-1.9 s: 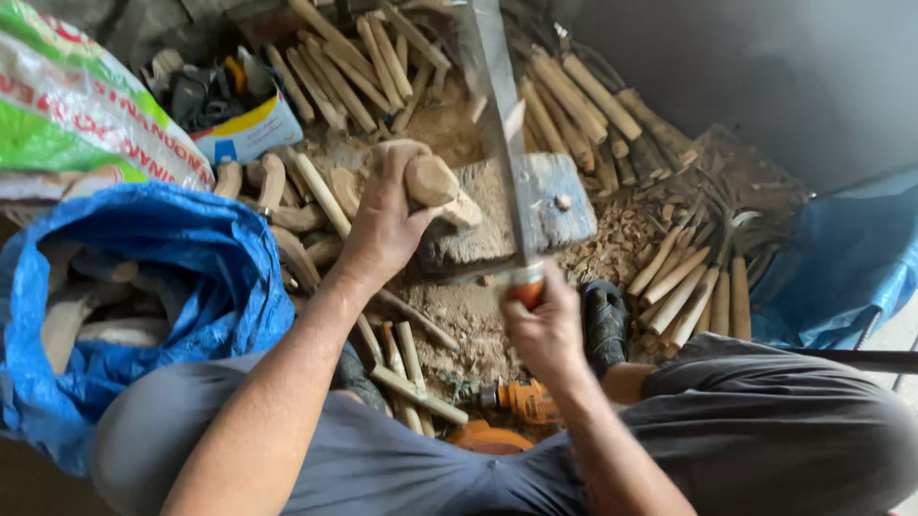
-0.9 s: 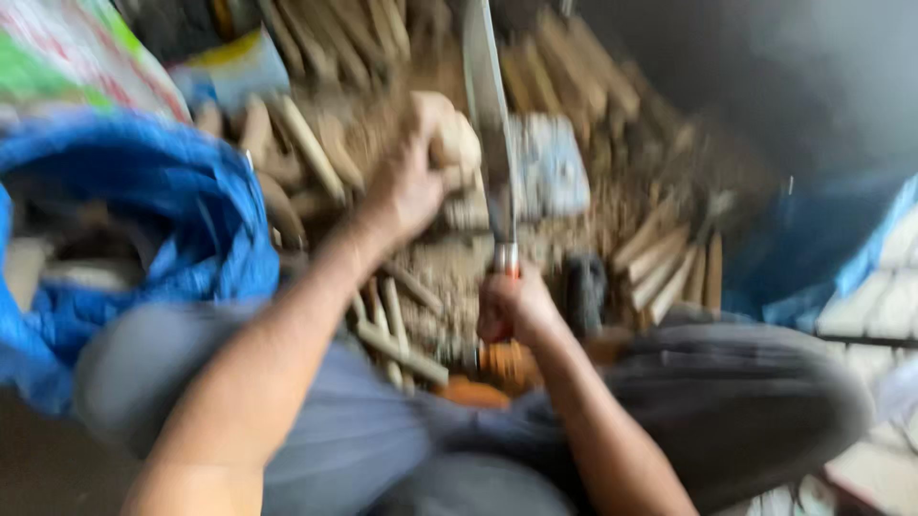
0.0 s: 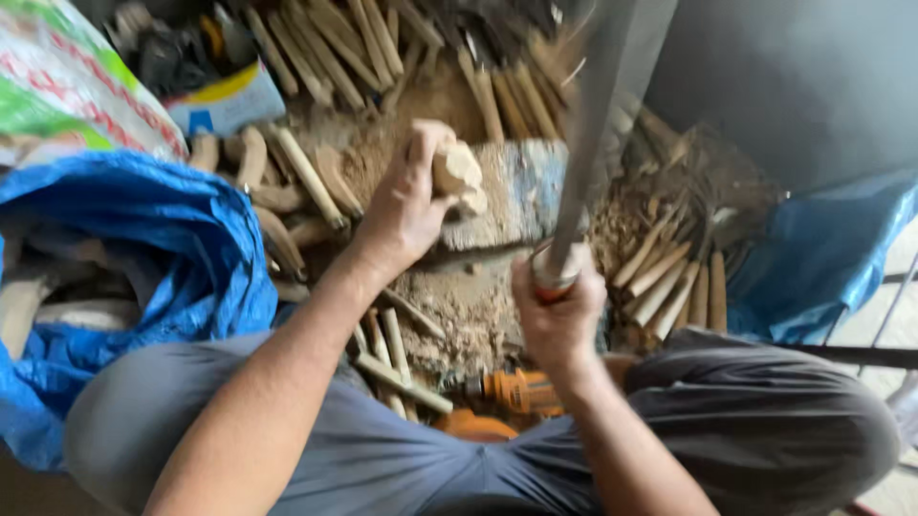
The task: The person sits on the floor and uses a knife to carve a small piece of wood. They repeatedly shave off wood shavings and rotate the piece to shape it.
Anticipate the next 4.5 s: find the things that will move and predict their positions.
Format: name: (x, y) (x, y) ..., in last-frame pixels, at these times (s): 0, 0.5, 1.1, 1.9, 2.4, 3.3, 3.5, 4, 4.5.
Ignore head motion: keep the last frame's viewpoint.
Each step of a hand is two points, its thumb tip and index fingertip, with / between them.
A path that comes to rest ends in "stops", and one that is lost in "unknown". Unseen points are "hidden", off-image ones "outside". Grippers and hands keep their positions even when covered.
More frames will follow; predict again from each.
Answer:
curved wooden handle blank: (459, 176) (455, 176) (448, 164) (459, 165) (462, 169) (464, 167) (471, 167) (472, 186) (448, 249)
long knife with orange handle: (584, 143) (477, 148) (491, 160) (478, 155) (498, 187) (489, 164) (602, 144) (500, 180) (468, 182)
left hand: (466, 184)/(456, 130) (459, 190)/(434, 137) (470, 188)/(448, 131) (466, 199)/(445, 139) (470, 196)/(453, 150) (474, 189)/(461, 134) (476, 208)/(460, 160) (477, 192)/(465, 134) (451, 209)/(462, 229)
right hand: (518, 270)/(526, 264) (500, 287)/(509, 279) (479, 301)/(489, 302) (492, 277)/(504, 273) (505, 273)/(509, 276) (480, 290)/(490, 281) (537, 280)/(544, 281) (480, 295)/(493, 290) (487, 316)/(490, 301)

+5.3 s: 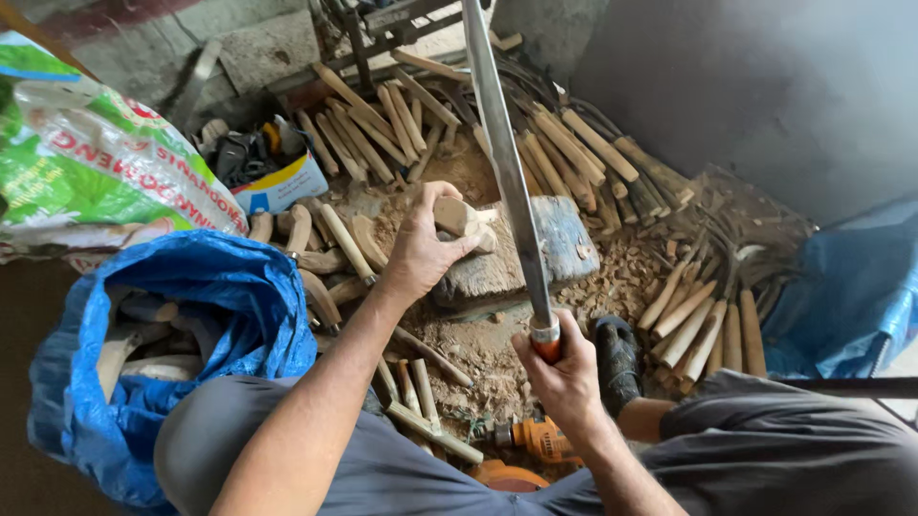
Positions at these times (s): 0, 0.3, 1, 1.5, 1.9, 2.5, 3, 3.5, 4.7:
long knife with orange handle: (511, 179) (487, 205) (521, 187) (500, 197) (515, 200) (475, 202) (470, 206) (474, 201) (470, 187)
left hand: (489, 236)/(465, 198) (475, 234)/(457, 202) (463, 230)/(437, 196) (468, 235)/(430, 181) (474, 236)/(452, 189) (470, 251)/(450, 203) (469, 236)/(465, 207) (460, 237)/(456, 220) (452, 240)/(439, 180)
right hand: (518, 338)/(533, 332) (496, 339)/(513, 342) (526, 349)/(532, 333) (507, 347)/(521, 341) (513, 346)/(524, 342) (496, 345)/(506, 341) (498, 344)/(506, 336) (497, 345)/(502, 335) (506, 319)/(508, 306)

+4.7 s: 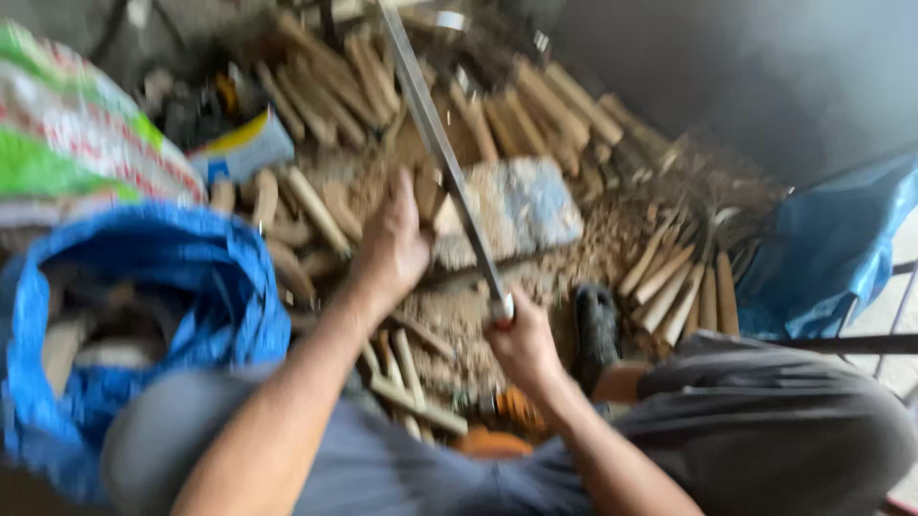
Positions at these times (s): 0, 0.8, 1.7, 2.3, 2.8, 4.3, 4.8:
curved wooden handle blank: (433, 201) (433, 197) (422, 179) (421, 184) (418, 170) (434, 196) (437, 195)
long knife with orange handle: (449, 169) (524, 167) (457, 172) (497, 159) (454, 159) (438, 176) (508, 172)
left hand: (432, 226)/(415, 163) (424, 221)/(412, 167) (406, 206)/(386, 144) (433, 181)/(396, 128) (425, 189)/(387, 142) (412, 205)/(420, 173) (437, 205)/(413, 170)
right hand: (491, 309)/(493, 295) (515, 306)/(533, 302) (483, 330)/(494, 323) (501, 293)/(515, 292) (494, 319)/(499, 305) (500, 338)/(502, 333) (509, 325)/(523, 327)

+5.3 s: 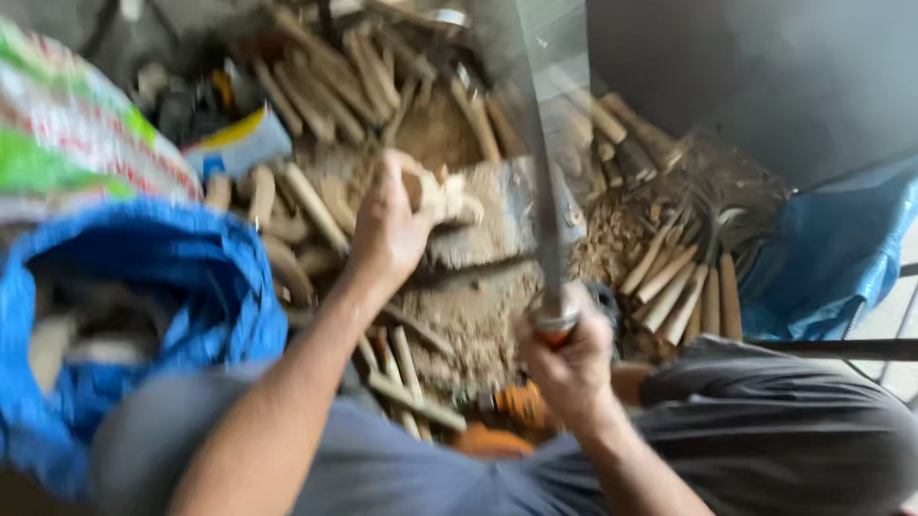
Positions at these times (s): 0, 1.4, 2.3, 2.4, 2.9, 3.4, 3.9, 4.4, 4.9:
curved wooden handle blank: (439, 195) (439, 174) (433, 169) (430, 181) (427, 175) (424, 185) (427, 159) (425, 178) (445, 177)
long knife with orange handle: (541, 172) (506, 142) (462, 138) (433, 159) (449, 168) (448, 182) (459, 156) (468, 153) (569, 152)
left hand: (440, 189)/(410, 150) (444, 182)/(409, 151) (409, 201)/(406, 153) (403, 191)/(404, 154) (427, 171)/(398, 144) (431, 181)/(397, 140) (419, 172)/(393, 137) (435, 193)/(403, 164) (445, 196)/(420, 165)
right hand: (519, 313)/(533, 318) (512, 301)/(525, 300) (492, 296)/(501, 288) (489, 301)/(492, 301) (492, 318)/(496, 304) (487, 321)/(489, 308) (487, 329)/(496, 319) (491, 321)/(514, 316) (528, 317)/(547, 313)

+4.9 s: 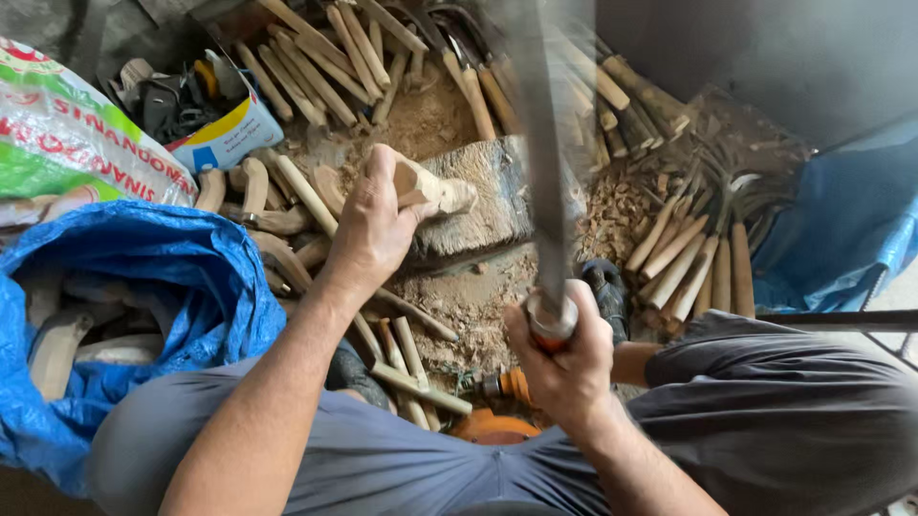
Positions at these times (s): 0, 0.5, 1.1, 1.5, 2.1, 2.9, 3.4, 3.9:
curved wooden handle blank: (426, 191) (429, 178) (412, 208) (415, 211) (422, 201) (409, 200) stops
long knife with orange handle: (542, 158) (603, 140) (426, 185) (419, 189) (501, 156) (447, 162) (470, 172) (454, 172)
left hand: (428, 209)/(400, 180) (429, 205)/(397, 171) (419, 197)/(395, 167) (405, 199)/(381, 135) (424, 209)/(392, 178) (411, 217)/(384, 192) (403, 226)/(381, 187) (398, 218)/(386, 199)
right hand: (514, 324)/(533, 318) (518, 302)/(536, 293) (488, 326)/(491, 312) (482, 320)/(487, 302) (505, 305)/(519, 301) (489, 325)/(503, 320) (500, 319)/(513, 306) (490, 327)/(505, 322)

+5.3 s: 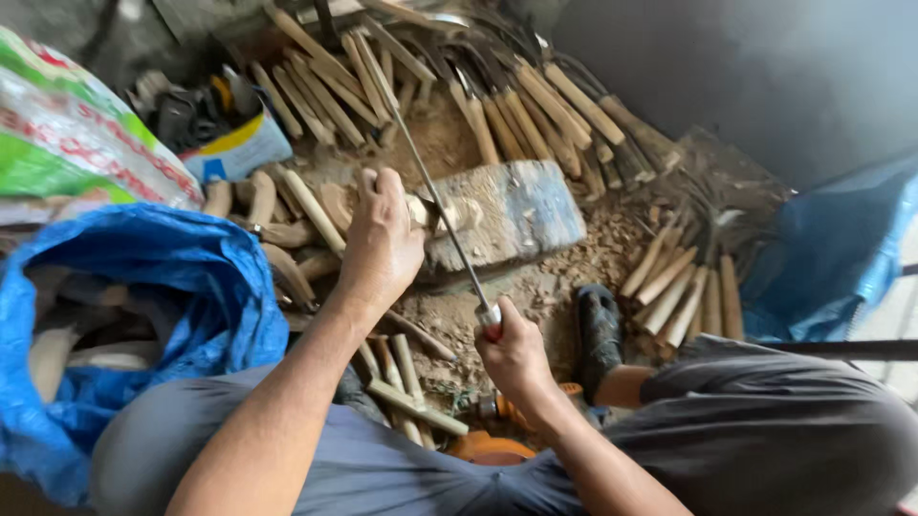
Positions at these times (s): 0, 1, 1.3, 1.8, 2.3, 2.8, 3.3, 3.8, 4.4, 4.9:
curved wooden handle blank: (423, 212) (426, 204) (420, 221) (420, 201) (414, 200) (417, 191) (425, 233) (454, 237) (465, 274) (489, 253)
long knife with orange handle: (430, 186) (416, 178) (432, 186) (456, 191) (448, 191) (456, 184) (510, 207) (520, 193) stops
left hand: (414, 219)/(402, 180) (406, 213)/(393, 183) (394, 203)/(386, 156) (409, 204)/(387, 157) (422, 215)/(397, 185) (408, 205)/(388, 175) (411, 196)/(388, 167) (430, 186)/(437, 157) (470, 197)/(473, 200) (499, 292)/(488, 230)
right hand: (480, 306)/(489, 300) (486, 320)/(498, 303) (486, 334)/(488, 319) (479, 337)/(489, 324) (469, 340)/(484, 331) (482, 327)/(492, 313) (527, 287)/(552, 265) (515, 288)/(535, 263) (516, 266)/(475, 268) (502, 257)/(470, 259)

